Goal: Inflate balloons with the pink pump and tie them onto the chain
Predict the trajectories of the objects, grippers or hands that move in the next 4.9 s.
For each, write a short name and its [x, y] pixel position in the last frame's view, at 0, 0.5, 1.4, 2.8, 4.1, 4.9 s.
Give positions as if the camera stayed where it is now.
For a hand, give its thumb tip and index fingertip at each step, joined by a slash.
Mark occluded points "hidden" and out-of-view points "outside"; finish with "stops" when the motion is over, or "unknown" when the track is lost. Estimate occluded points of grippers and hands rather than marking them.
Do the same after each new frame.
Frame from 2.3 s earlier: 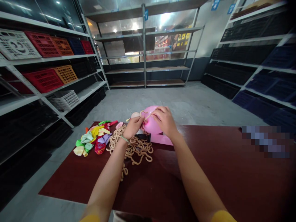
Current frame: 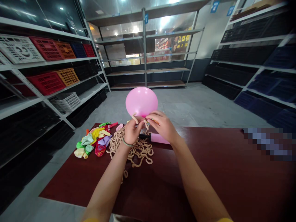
bright pink balloon: [142, 103] [142, 102] [145, 103] [151, 97] hidden hidden
left hand: [144, 121]/[143, 121] [144, 122]/[143, 122] [142, 119]/[142, 119] [146, 113]/[145, 113] [120, 125]/[121, 124] [112, 124]/[119, 127]
right hand: [148, 120]/[145, 120] [149, 120]/[146, 122] [151, 118]/[149, 118] [169, 123]/[167, 119] [159, 144]/[158, 135] [162, 141]/[163, 132]

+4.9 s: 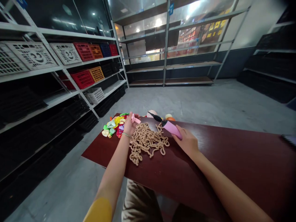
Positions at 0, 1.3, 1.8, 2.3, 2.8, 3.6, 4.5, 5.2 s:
pale pink balloon: [135, 119] [133, 116] [136, 116] [141, 117] [146, 111] [137, 95] [149, 98] [147, 92]
pink hand pump: [168, 126] [163, 132] [163, 132] [164, 131] [167, 128] [167, 129] [170, 130] [170, 128]
left hand: [132, 113]/[137, 116] [140, 118]/[135, 115] [144, 119]/[138, 116] [144, 119]/[146, 120] [150, 109]/[155, 114] [145, 101]/[147, 107] [158, 105]/[159, 113] [153, 101]/[155, 108]
right hand: [175, 134]/[176, 126] [169, 139]/[171, 131] [169, 139]/[170, 130] [169, 138]/[170, 129] [168, 137]/[171, 127] [172, 137]/[172, 129] [171, 138]/[173, 130] [173, 137]/[175, 129]

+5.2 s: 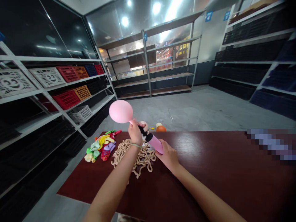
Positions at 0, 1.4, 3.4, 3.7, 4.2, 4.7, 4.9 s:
pale pink balloon: [121, 112] [110, 115] [93, 141] [113, 129] [87, 126] [108, 127] [90, 122]
left hand: [132, 117]/[135, 124] [126, 112]/[129, 120] [111, 128]/[115, 128] [130, 129]/[133, 134] [110, 123]/[114, 128] [129, 123]/[133, 130] [111, 120]/[114, 125]
right hand: [158, 150]/[158, 141] [158, 149]/[157, 141] [163, 145]/[159, 136] [165, 144]/[164, 136] [157, 148]/[157, 140] [161, 146]/[160, 138] [159, 147]/[158, 139]

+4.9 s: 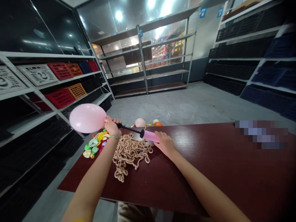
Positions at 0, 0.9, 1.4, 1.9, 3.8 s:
pale pink balloon: [88, 118] [93, 120] [95, 121] [114, 117] hidden

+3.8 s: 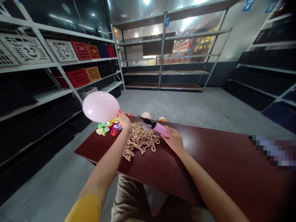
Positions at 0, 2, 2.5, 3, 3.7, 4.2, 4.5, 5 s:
pale pink balloon: hidden [142, 108] [163, 119] [170, 120] [161, 115] [135, 122] stops
pink hand pump: [158, 127] [152, 141] [154, 143] stops
tan rope chain: [140, 139] [140, 139] [140, 139] [140, 139] [140, 139] [140, 139] [140, 139] [135, 144]
right hand: [162, 134]/[164, 126] [160, 142]/[159, 133] [160, 135]/[150, 129] [164, 135]/[155, 128] [154, 134]/[143, 128] [136, 146]/[128, 143] [128, 150]/[127, 147] [136, 140]/[136, 142]

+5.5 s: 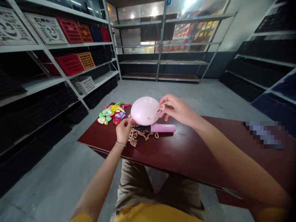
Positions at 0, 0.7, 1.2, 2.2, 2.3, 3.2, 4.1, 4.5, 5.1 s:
pale pink balloon: [146, 111] [173, 113] [175, 114] [157, 87] [155, 87] [156, 91] [159, 97] [161, 101] [161, 100]
tan rope chain: [140, 130] [137, 125] [138, 125] [141, 124] [140, 124] [139, 122] [144, 118] stops
left hand: [132, 120]/[132, 122] [157, 110]/[156, 110] [157, 107]/[157, 111] [156, 101]/[156, 104] [156, 102]/[155, 104] [153, 101]/[154, 104] [158, 102]/[161, 101] [162, 105]/[161, 107] [165, 109]/[164, 112]
right hand: [159, 108]/[159, 106] [158, 100]/[157, 103] [164, 102]/[161, 105] [162, 101]/[161, 102] [161, 101]/[160, 102] unknown

